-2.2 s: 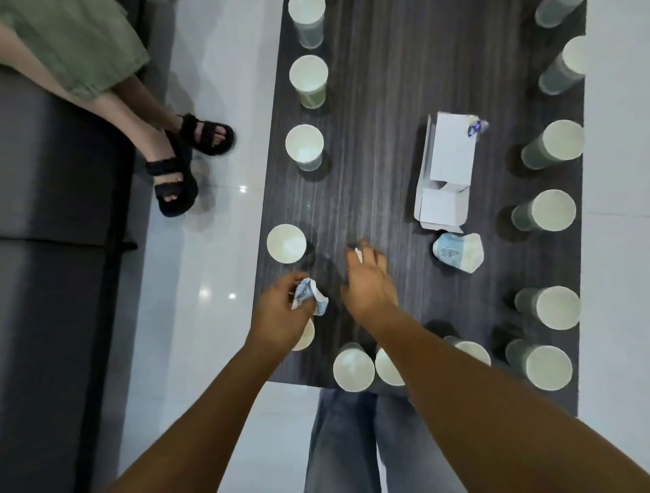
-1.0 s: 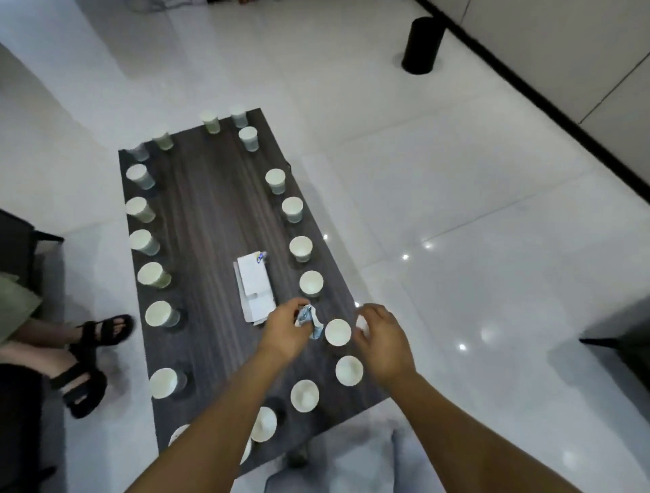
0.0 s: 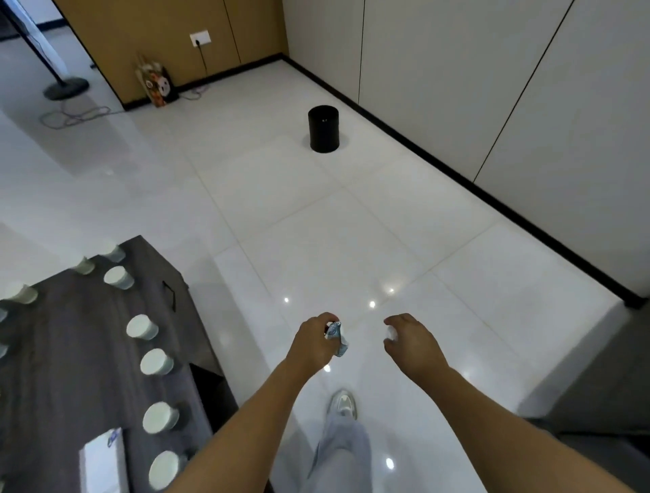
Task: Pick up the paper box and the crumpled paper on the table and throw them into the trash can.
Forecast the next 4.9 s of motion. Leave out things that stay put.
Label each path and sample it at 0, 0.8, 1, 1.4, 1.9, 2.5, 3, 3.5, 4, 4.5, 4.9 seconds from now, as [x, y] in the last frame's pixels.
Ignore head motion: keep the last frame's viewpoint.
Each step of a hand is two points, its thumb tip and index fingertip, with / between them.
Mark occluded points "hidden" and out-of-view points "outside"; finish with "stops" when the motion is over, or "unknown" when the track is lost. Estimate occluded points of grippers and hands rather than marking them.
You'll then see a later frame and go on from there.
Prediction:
crumpled blue-and-white paper: [336, 336] [325, 149] [321, 123] [302, 83] [300, 45] [303, 53] [306, 79] [319, 85] hidden hidden hidden
small crumpled white tissue: [391, 332] [357, 148] [352, 125] [331, 81] [328, 54] [322, 51] [320, 78] [331, 86] [314, 62] hidden hidden
left hand: [338, 341]/[341, 332] [324, 146]/[327, 143] [321, 120]/[323, 117] [301, 79]/[303, 78] [300, 45]/[303, 38] [303, 50]/[304, 51] [307, 78]/[307, 79] [322, 86]/[316, 88] [308, 65]/[305, 70] [290, 46]/[286, 53] [283, 57]/[277, 66]
right hand: [390, 338]/[386, 319] [356, 146]/[354, 142] [350, 122]/[348, 120] [329, 78]/[328, 76] [326, 51]/[326, 50] [320, 49]/[320, 49] [318, 77]/[320, 77] [328, 85]/[330, 87] [317, 62]/[315, 63] [292, 37]/[288, 42] [285, 52]/[279, 57]

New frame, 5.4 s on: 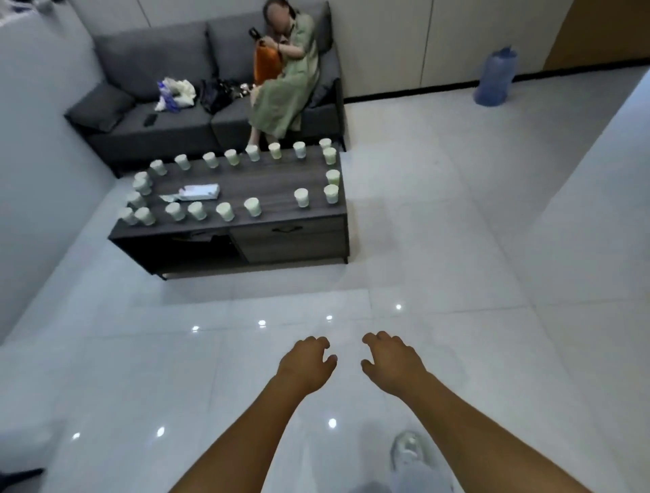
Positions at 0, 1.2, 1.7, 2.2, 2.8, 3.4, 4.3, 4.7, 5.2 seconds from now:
crushed blue-and-white paper cup: [169, 197] [169, 197] [169, 197] [169, 197] [169, 197] [164, 192] [164, 186] [165, 190] [171, 180]
left hand: [336, 351]/[328, 339] [177, 213]/[175, 216] [146, 186]/[144, 189] [126, 182]/[128, 187] [143, 188]/[145, 189] [154, 188]/[156, 192] [167, 182]/[165, 184] [169, 188]/[167, 186] [173, 179]/[173, 177]
right hand: [363, 356]/[365, 337] [202, 205]/[204, 202] [169, 180]/[172, 180] [149, 176]/[151, 175] [160, 195]/[165, 191] [166, 193]/[165, 189] [178, 190]/[187, 181] [188, 201]/[202, 184] [191, 188]/[197, 174]

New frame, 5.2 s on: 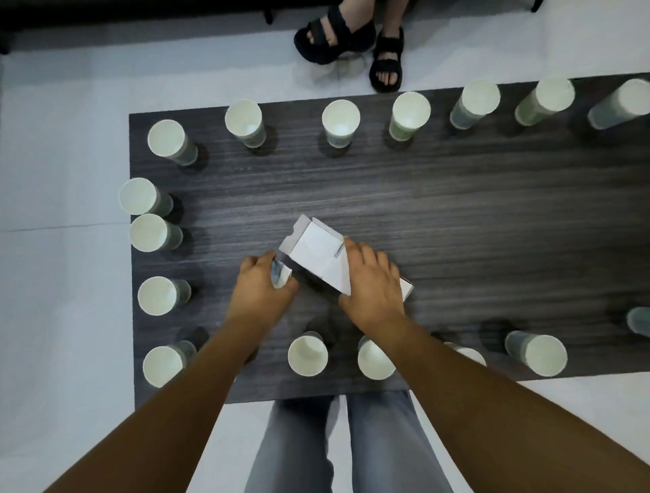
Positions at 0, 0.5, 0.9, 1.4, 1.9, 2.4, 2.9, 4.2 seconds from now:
crushed blue-and-white paper cup: [280, 272] [382, 331] outside outside outside outside outside outside
open white paper box: [340, 263] [504, 368] outside outside hidden hidden outside outside
left hand: [289, 273]/[274, 246] [401, 359]/[388, 304] outside unknown
right hand: [343, 289]/[349, 232] [484, 409]/[560, 338] outside unknown

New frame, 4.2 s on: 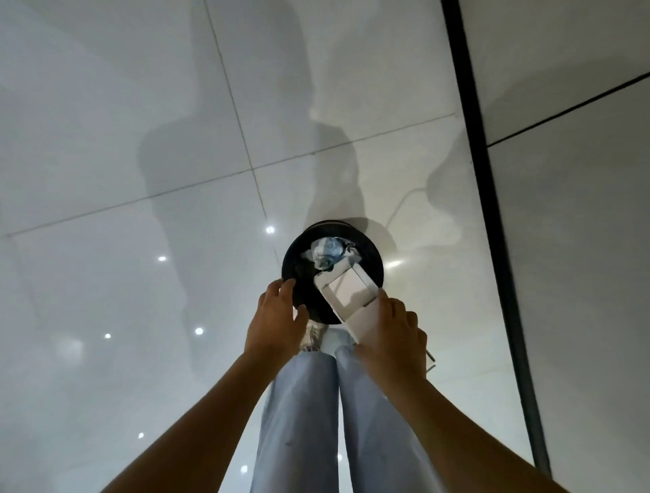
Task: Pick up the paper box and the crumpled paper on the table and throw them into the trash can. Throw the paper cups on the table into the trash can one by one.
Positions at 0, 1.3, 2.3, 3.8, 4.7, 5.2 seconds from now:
open white paper box: [361, 305] [335, 265] stops
left hand: [305, 300]/[292, 273] [224, 337]/[215, 301] unknown
right hand: [348, 337]/[383, 283] [270, 329]/[271, 270] unknown

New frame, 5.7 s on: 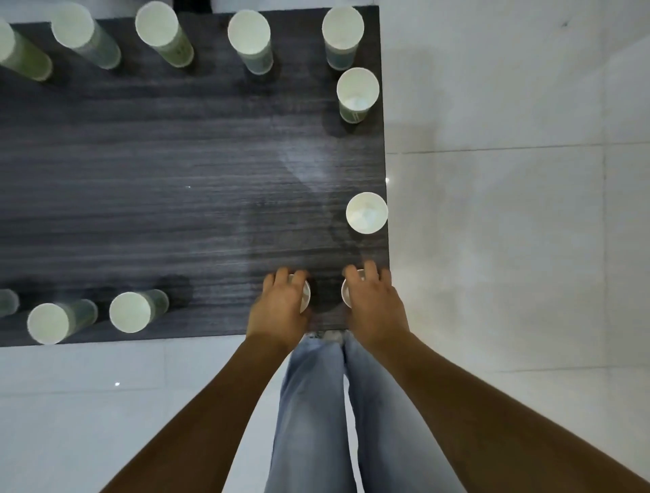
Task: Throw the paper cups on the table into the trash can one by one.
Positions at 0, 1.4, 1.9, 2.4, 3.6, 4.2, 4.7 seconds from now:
white paper cup: [298, 293] outside outside outside outside outside outside
white paper cup: [353, 290] outside outside outside outside outside outside
left hand: [309, 304]/[304, 269] outside outside outside outside outside outside
right hand: [347, 305]/[346, 265] outside outside outside outside outside outside

